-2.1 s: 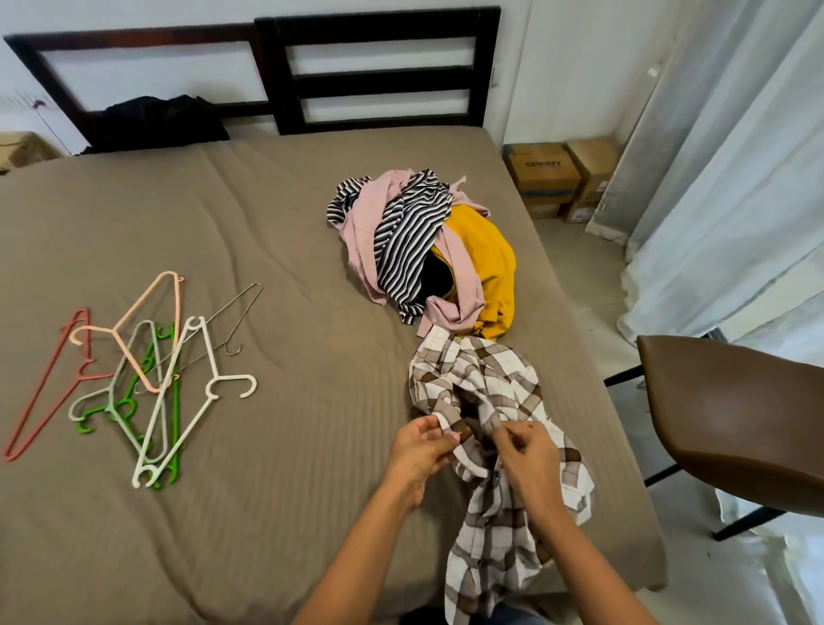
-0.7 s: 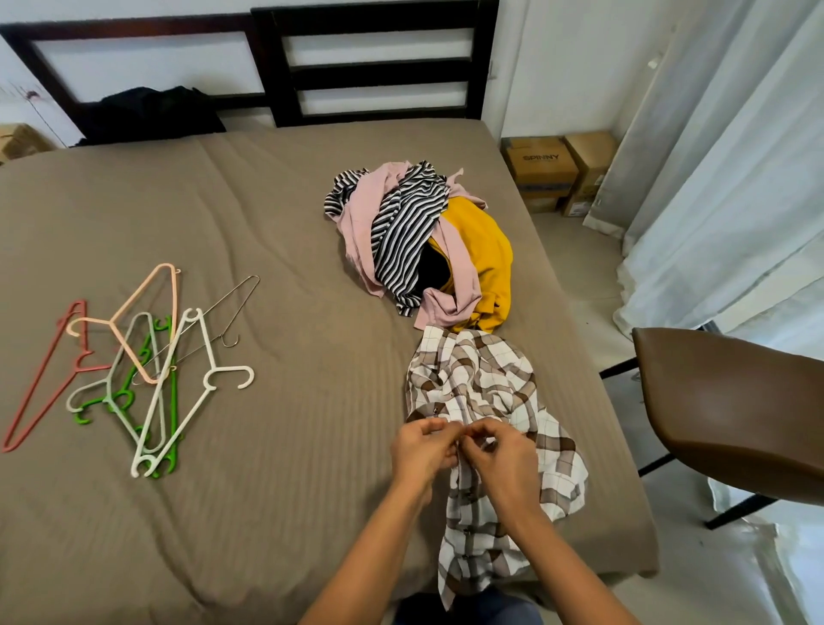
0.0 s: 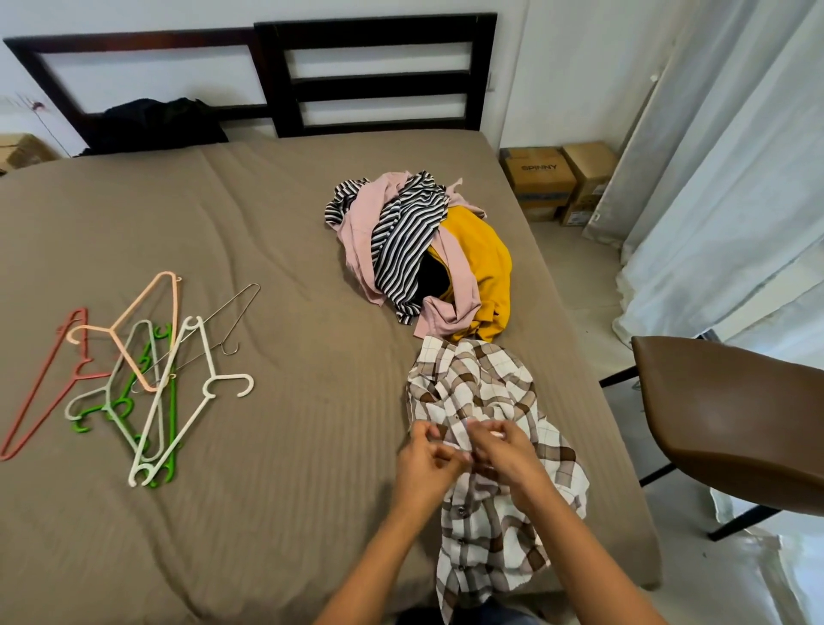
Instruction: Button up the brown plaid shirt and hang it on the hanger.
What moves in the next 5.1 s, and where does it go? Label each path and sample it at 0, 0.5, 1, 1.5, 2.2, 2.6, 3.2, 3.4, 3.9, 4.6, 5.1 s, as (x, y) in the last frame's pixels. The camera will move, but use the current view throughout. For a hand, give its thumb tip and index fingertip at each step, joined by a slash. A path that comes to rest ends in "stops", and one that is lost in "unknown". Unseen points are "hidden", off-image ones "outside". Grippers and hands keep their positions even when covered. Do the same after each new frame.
brown plaid shirt: (489, 457) (489, 460) (493, 472) (490, 475) (487, 477) (489, 478) (495, 469) stops
left hand: (467, 455)/(445, 438) (455, 440)/(459, 448) (455, 435)/(437, 412) (463, 434)/(446, 429) (452, 438)/(443, 438) (455, 444)/(450, 444) (445, 437)/(446, 437) (442, 444)/(443, 439) (447, 445)/(445, 445) (446, 439)/(445, 440) (440, 439)/(450, 435)
right hand: (464, 425)/(473, 430) (469, 447)/(468, 440) (479, 418)/(477, 434) (465, 432)/(459, 427) (455, 436)/(450, 431) (455, 439)/(449, 432) (445, 446)/(432, 441) (449, 442)/(443, 440) (451, 450)/(454, 440) (452, 445)/(449, 442) (447, 440)/(448, 435)

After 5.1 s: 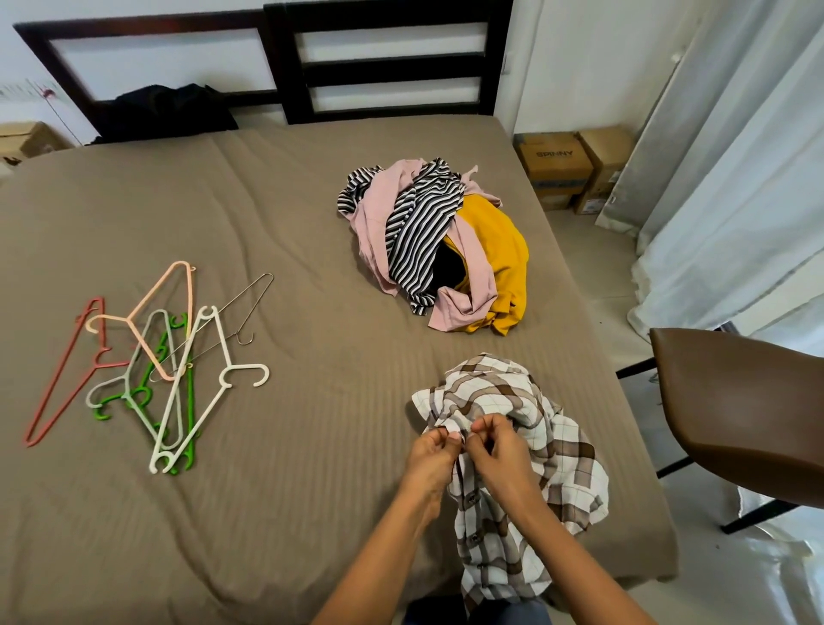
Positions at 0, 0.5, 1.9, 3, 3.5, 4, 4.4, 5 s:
brown plaid shirt: (512, 464) (510, 461) (512, 470) (492, 459) (508, 420) (493, 409) (479, 419) (452, 409)
left hand: (461, 433)/(471, 429) (456, 431)/(455, 425) (469, 439)/(473, 435) (441, 413)/(395, 404) (432, 301)/(442, 312) (384, 349)/(382, 331) (371, 359)/(363, 346) (370, 412)/(370, 403)
right hand: (468, 434)/(470, 430) (466, 434)/(464, 432) (472, 432)/(472, 428) (451, 350)/(442, 372) (459, 338)/(467, 289) (492, 310)/(484, 316) (480, 306)/(479, 312) (485, 345)/(474, 346)

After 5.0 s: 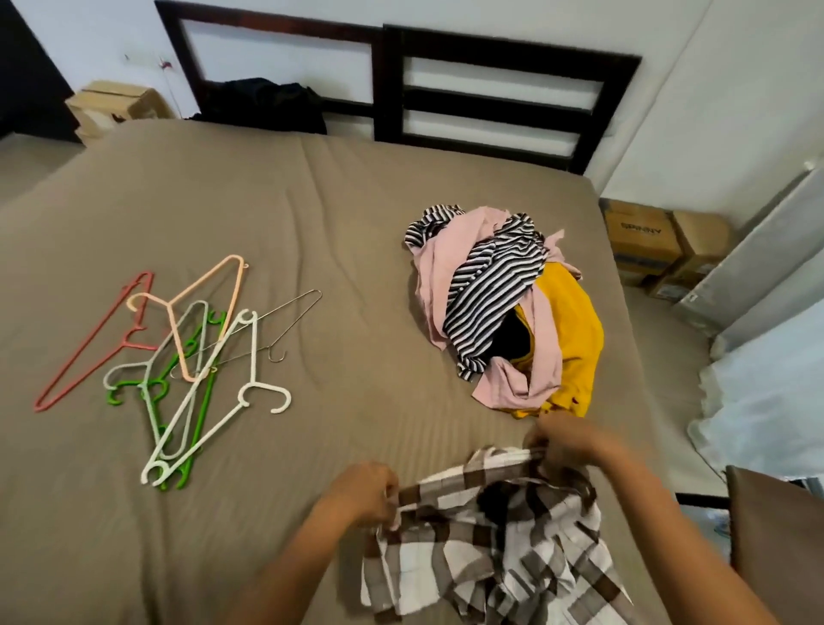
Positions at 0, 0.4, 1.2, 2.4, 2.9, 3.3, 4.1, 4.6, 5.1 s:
brown plaid shirt: (496, 548) (428, 443) (386, 406) (477, 506) (463, 492) (455, 475) (420, 481) (448, 473) (441, 469)
white plastic hanger: (223, 393) (223, 393) (228, 389) (465, 394) (444, 389) (436, 389) (386, 400) (444, 369) (441, 373)
left hand: (392, 507)/(393, 492) (338, 409)/(321, 400) (210, 478)/(200, 472) (365, 409)/(355, 412) (394, 370)/(382, 386) (423, 363)/(425, 371) (364, 400)/(360, 403) (433, 360)/(412, 337) (420, 417)/(415, 416)
right hand: (551, 471)/(535, 465) (454, 376)/(464, 361) (236, 413)/(228, 416) (551, 399)/(527, 379) (524, 381)/(497, 362) (507, 388)/(490, 371) (500, 380)/(498, 377) (467, 383)/(476, 375) (430, 411)/(453, 415)

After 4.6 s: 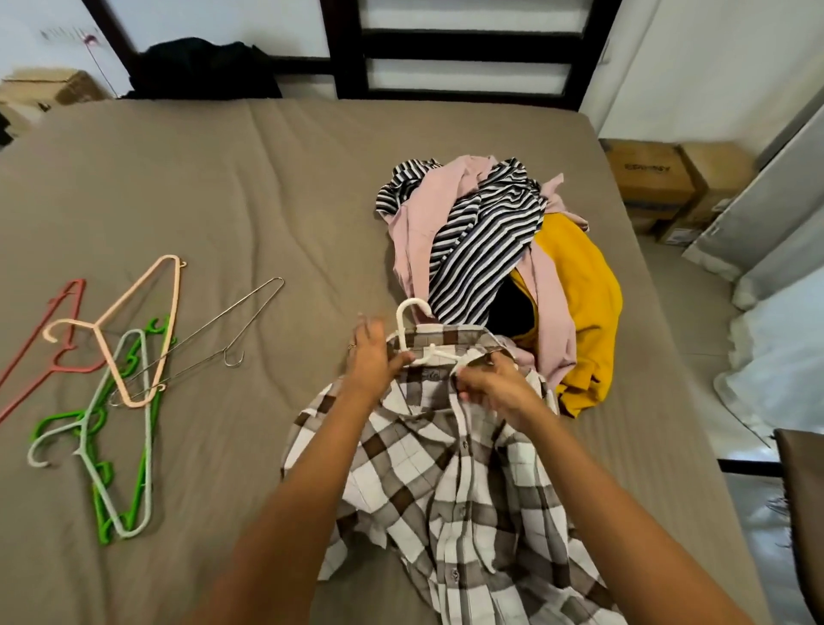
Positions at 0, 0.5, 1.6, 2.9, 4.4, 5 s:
brown plaid shirt: (444, 490) (438, 480) (443, 483) (448, 482) (444, 500) (436, 468)
left hand: (413, 352)/(385, 325) (407, 420)/(401, 420) (427, 399)/(431, 400) (445, 403)/(452, 394) (431, 420)/(420, 413) (415, 371)/(390, 365)
right hand: (457, 377)/(469, 364) (417, 413)/(446, 413) (459, 398)/(464, 405) (457, 403)/(463, 389) (450, 425)/(446, 431) (448, 379)/(446, 364)

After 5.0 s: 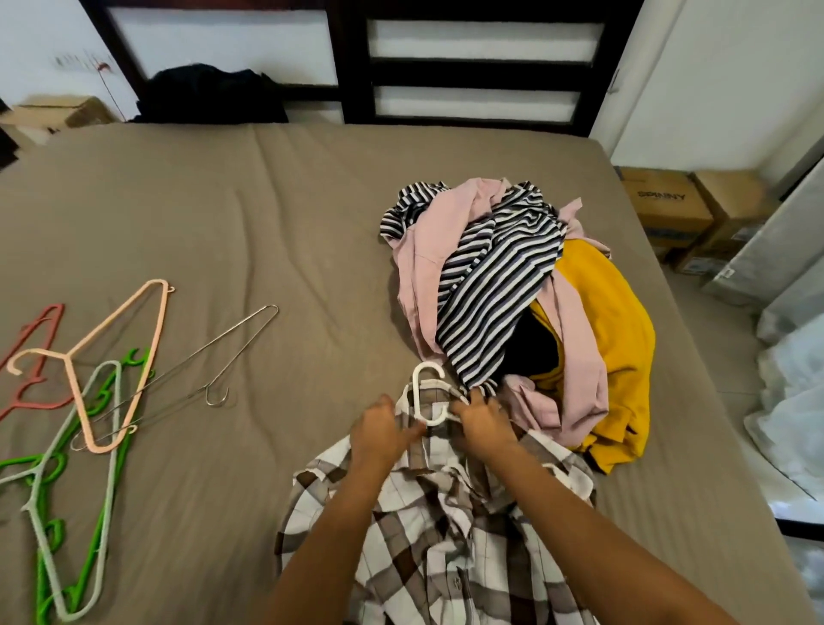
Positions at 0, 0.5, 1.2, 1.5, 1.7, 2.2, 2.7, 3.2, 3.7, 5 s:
brown plaid shirt: (444, 535) (501, 455) hidden hidden hidden hidden hidden hidden hidden hidden
white plastic hanger: (433, 420) (518, 297) hidden hidden hidden hidden hidden hidden hidden hidden
left hand: (420, 417)/(392, 409) (424, 303)/(454, 243) unknown
right hand: (459, 426)/(456, 407) (577, 298)/(570, 293) unknown

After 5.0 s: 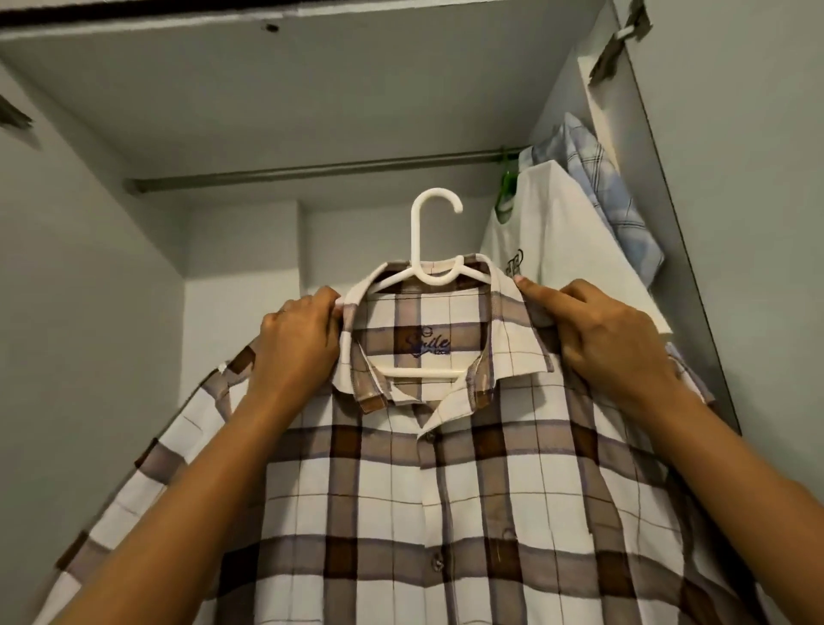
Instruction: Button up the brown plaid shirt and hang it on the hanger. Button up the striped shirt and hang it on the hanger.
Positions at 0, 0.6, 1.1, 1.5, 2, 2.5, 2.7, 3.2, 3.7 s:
brown plaid shirt: (431, 483) (449, 355) (469, 322) (486, 314) (498, 336) (441, 387) hidden hidden hidden
white plastic hanger: (434, 283) (445, 226) (454, 201) (466, 211) (469, 210) hidden hidden hidden hidden
left hand: (339, 300)/(333, 312) (403, 273)/(394, 257) (430, 285)/(422, 275) (434, 290)/(428, 284) (409, 331)/(404, 328) (258, 498)/(251, 494) outside unknown
right hand: (554, 308)/(522, 272) (497, 223)/(488, 207) (501, 199)/(493, 179) (501, 196)/(495, 185) (506, 201)/(509, 189) (337, 402)/(326, 406) outside unknown

